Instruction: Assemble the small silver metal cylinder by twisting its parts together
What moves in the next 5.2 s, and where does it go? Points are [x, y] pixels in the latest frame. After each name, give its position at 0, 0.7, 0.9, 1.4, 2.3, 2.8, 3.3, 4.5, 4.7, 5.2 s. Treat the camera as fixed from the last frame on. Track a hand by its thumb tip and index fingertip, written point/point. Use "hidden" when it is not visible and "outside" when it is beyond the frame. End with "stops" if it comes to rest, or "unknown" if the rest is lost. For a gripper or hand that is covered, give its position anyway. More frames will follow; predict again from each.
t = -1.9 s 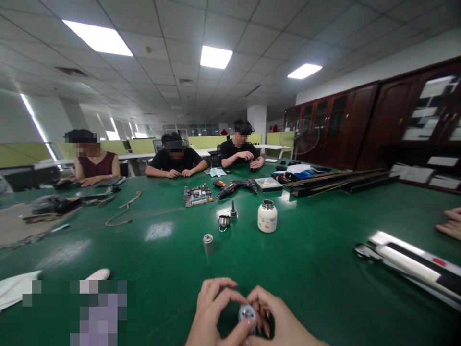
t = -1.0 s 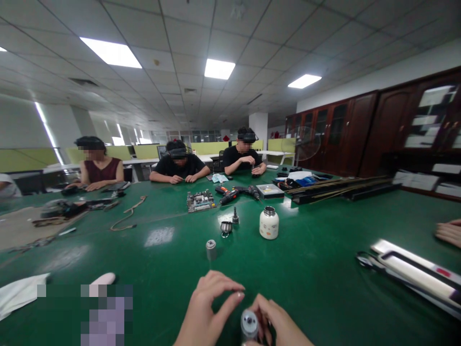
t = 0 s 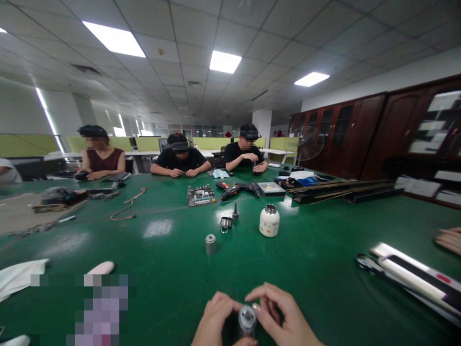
left hand: [253, 340]/[248, 317] [255, 339]/[248, 318] [256, 341]/[248, 319] [246, 323]/[244, 294] [242, 301]/[248, 296] [226, 281]/[243, 279] [222, 277]/[238, 275] [254, 341]/[255, 306] stops
right hand: [251, 307]/[246, 306] [256, 285]/[253, 281] [248, 301]/[244, 299] [244, 341]/[249, 306] [242, 343]/[250, 325] [242, 341]/[249, 324] [254, 316]/[245, 302] [258, 274]/[258, 272] [258, 279]/[255, 274] [248, 311]/[246, 310]

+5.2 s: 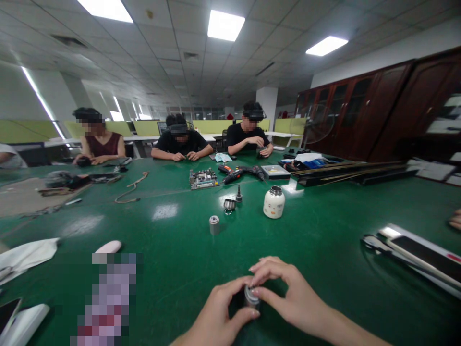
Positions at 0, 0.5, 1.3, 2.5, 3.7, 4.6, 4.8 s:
left hand: [260, 313]/[260, 281] [256, 291]/[255, 285] [246, 280]/[253, 276] [258, 312]/[254, 288] [253, 299]/[251, 271] [243, 277]/[249, 274] [248, 285]/[255, 282]
right hand: [253, 290]/[251, 288] [259, 300]/[249, 284] [249, 310]/[243, 296] [260, 269]/[259, 266] [262, 276]/[253, 270] [249, 311]/[244, 295] [249, 310]/[245, 296]

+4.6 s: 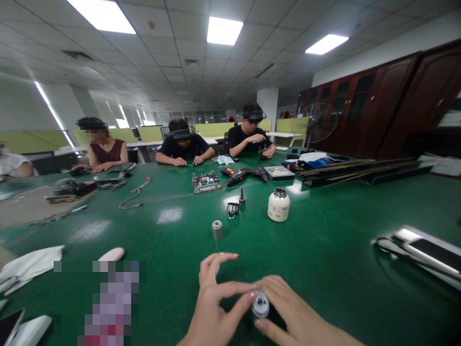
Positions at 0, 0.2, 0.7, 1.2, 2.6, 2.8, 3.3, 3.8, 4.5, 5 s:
left hand: [248, 287]/[254, 284] [253, 296]/[261, 293] [265, 327]/[252, 273] [262, 327]/[260, 299] [266, 339]/[258, 290] [270, 344]/[251, 278] [243, 278]/[248, 274] [249, 291]/[256, 287] [263, 328]/[260, 296] [264, 329]/[258, 300]
right hand: [256, 325]/[250, 307] [256, 325]/[251, 308] [279, 321]/[264, 273] [266, 302]/[260, 285] [259, 307]/[261, 286] [262, 331]/[257, 283] [258, 328]/[255, 302] [259, 330]/[257, 306] [278, 303]/[267, 294] [266, 277]/[266, 274]

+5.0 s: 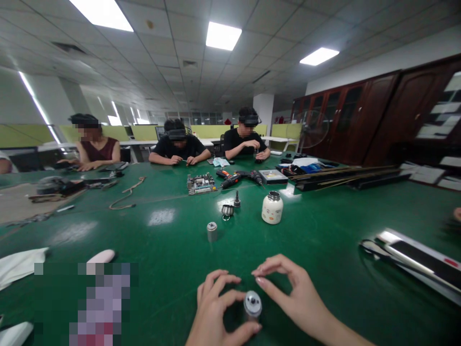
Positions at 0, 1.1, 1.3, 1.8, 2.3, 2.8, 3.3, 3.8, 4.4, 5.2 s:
left hand: [256, 329]/[251, 302] [257, 331]/[251, 299] [262, 340]/[247, 285] [231, 272]/[238, 268] [244, 291]/[249, 286] [258, 323]/[247, 278] [255, 324]/[250, 301] [256, 325]/[250, 301] [255, 324]/[250, 299] [232, 277]/[238, 273]
right hand: [259, 278]/[259, 275] [252, 303]/[257, 303] [254, 327]/[254, 287] [249, 328]/[248, 304] [249, 328]/[249, 304] [265, 323]/[249, 285] [256, 298]/[249, 293] [263, 268]/[260, 265] [252, 300]/[246, 298] [253, 326]/[247, 301]

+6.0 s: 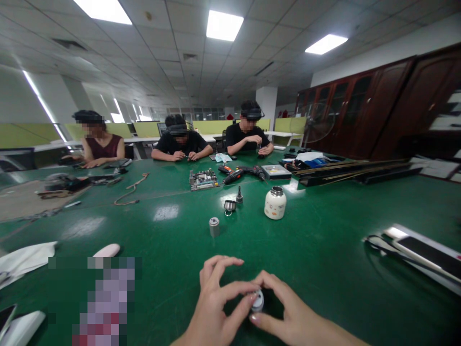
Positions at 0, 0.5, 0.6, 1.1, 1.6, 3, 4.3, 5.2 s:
left hand: [248, 294]/[259, 288] [257, 318]/[250, 294] [258, 319]/[250, 296] [258, 318]/[249, 298] [260, 320]/[248, 297] [229, 267]/[232, 263] [256, 319]/[251, 296] [258, 320]/[256, 293]
right hand: [254, 318]/[251, 298] [268, 300]/[257, 294] [268, 291]/[261, 289] [262, 268]/[262, 263] [260, 270]/[261, 265] [249, 324]/[249, 297] [255, 297]/[250, 290] [252, 292]/[249, 289]

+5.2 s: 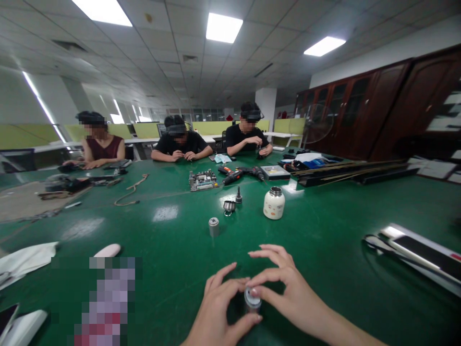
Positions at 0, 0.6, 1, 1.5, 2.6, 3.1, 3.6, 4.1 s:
left hand: [256, 318]/[255, 291] [266, 344]/[247, 265] [251, 290]/[257, 288] [224, 265]/[227, 258] [253, 318]/[252, 276] [257, 318]/[258, 287] [257, 319]/[256, 290] [257, 323]/[254, 286]
right hand: [251, 290]/[247, 287] [251, 307]/[259, 289] [249, 320]/[252, 294] [249, 321]/[252, 295] [271, 310]/[254, 277] [254, 286]/[253, 279] [264, 257]/[262, 258] [252, 299]/[255, 281]

